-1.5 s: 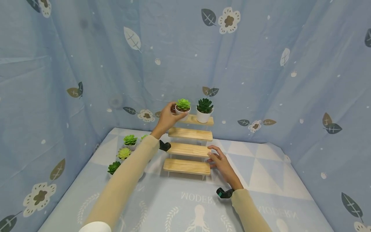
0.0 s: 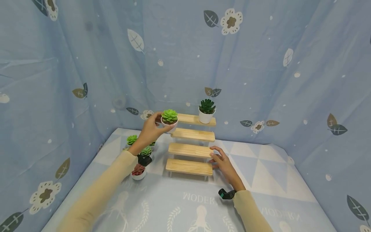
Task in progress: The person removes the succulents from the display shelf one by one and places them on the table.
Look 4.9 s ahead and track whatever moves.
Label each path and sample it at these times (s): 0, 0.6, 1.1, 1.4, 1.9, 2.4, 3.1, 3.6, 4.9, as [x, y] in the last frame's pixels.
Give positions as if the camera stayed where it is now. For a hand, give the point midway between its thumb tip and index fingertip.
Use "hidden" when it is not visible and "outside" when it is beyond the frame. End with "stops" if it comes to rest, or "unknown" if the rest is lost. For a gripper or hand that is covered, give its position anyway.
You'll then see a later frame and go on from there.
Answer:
light green succulent in white pot: [169, 121] [159, 130] [151, 136] [148, 140] [143, 149] [139, 156] [134, 169] [127, 176] [109, 188]
left hand: [168, 120] [157, 129] [149, 136] [146, 140] [139, 147] [136, 155] [131, 167] [126, 174] [109, 188]

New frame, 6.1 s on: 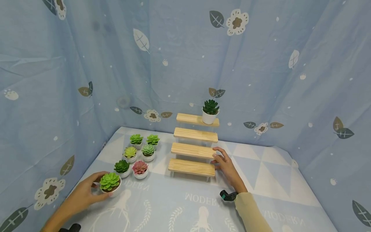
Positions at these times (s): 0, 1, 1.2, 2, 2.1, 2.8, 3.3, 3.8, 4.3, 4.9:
left hand: [109, 182] [134, 150] [140, 144] [150, 132] [155, 130] [175, 122] [186, 118] [198, 112] [204, 112] [207, 110]

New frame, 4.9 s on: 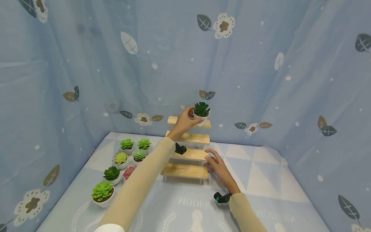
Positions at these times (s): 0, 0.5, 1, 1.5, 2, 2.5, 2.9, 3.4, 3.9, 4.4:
dark green succulent in white pot: [201, 113] [201, 114] [200, 114] [195, 116] [185, 121] [179, 127] [175, 134] [167, 142] [155, 149] [146, 156]
left hand: [198, 112] [198, 112] [198, 112] [193, 115] [182, 119] [176, 125] [173, 133] [164, 141] [152, 148] [144, 157]

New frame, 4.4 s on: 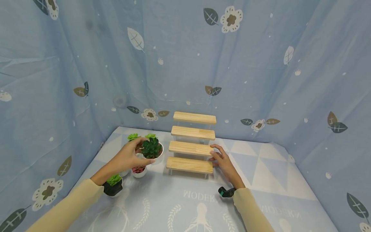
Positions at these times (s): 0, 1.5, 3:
dark green succulent in white pot: [152, 150] [137, 176] [139, 182]
left hand: [150, 150] [136, 174] [138, 183]

